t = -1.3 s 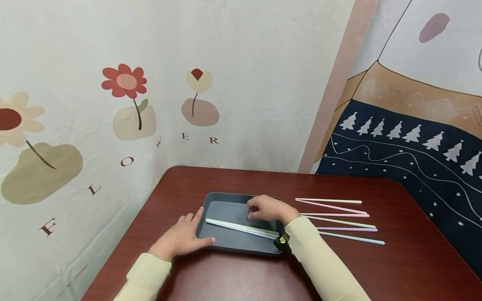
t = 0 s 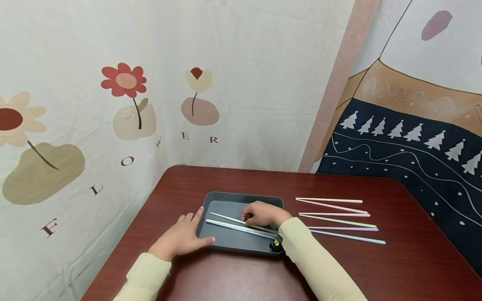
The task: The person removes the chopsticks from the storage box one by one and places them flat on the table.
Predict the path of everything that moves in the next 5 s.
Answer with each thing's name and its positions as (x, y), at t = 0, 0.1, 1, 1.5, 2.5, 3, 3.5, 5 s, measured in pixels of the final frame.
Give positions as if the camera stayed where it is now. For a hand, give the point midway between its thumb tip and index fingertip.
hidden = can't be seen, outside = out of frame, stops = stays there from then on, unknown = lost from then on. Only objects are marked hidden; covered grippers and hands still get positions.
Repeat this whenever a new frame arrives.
pale green chopstick: (245, 222) (245, 222) (243, 219) (240, 212) (271, 213) (293, 217) (318, 224) (345, 244)
right hand: (239, 224) (239, 223) (236, 221) (236, 213) (266, 213) (289, 219) (312, 226) (339, 245)

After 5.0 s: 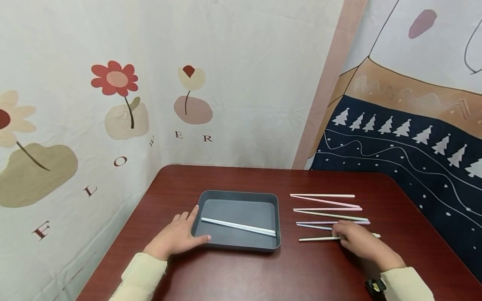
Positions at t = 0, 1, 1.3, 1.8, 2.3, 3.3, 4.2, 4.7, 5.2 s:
right hand: (333, 240) (333, 240) (333, 241) (329, 239) (311, 223) (251, 215) (228, 221) stops

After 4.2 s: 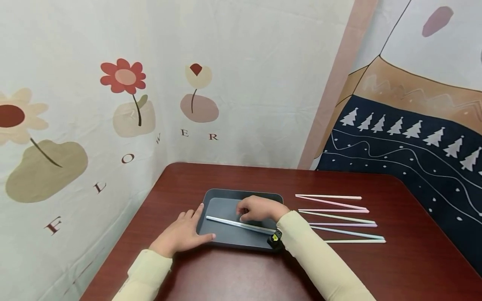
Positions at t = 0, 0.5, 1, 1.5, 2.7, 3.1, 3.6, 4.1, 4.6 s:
white chopstick: (242, 224) (242, 224) (243, 219) (243, 219) (243, 207) (254, 205) (283, 208) (314, 217) (338, 231)
right hand: (233, 219) (233, 223) (234, 220) (233, 220) (236, 207) (247, 206) (276, 210) (307, 218) (328, 231)

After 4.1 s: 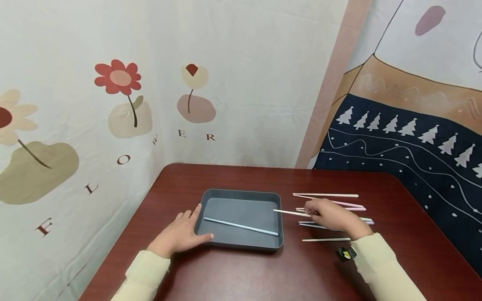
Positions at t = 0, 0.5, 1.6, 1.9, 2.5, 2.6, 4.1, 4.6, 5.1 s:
white chopstick: (311, 216) (335, 229) (346, 248) stops
right hand: (304, 217) (325, 230) (337, 249) (335, 250) (336, 249) (336, 249) (293, 223) (266, 217) (248, 213)

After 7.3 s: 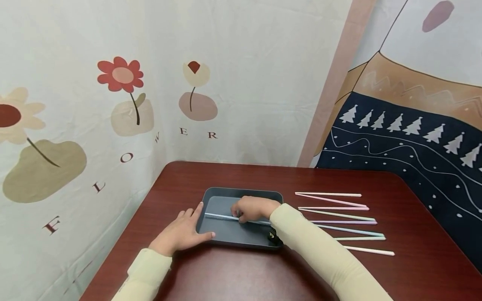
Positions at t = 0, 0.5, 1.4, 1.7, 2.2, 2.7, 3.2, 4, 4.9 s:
light blue chopstick: (242, 219) (239, 213) (249, 209) (258, 207) (279, 209) (305, 217) (331, 231) (352, 253) (351, 258)
right hand: (231, 220) (230, 215) (240, 209) (251, 207) (272, 211) (298, 219) (322, 233) (341, 255) (342, 260)

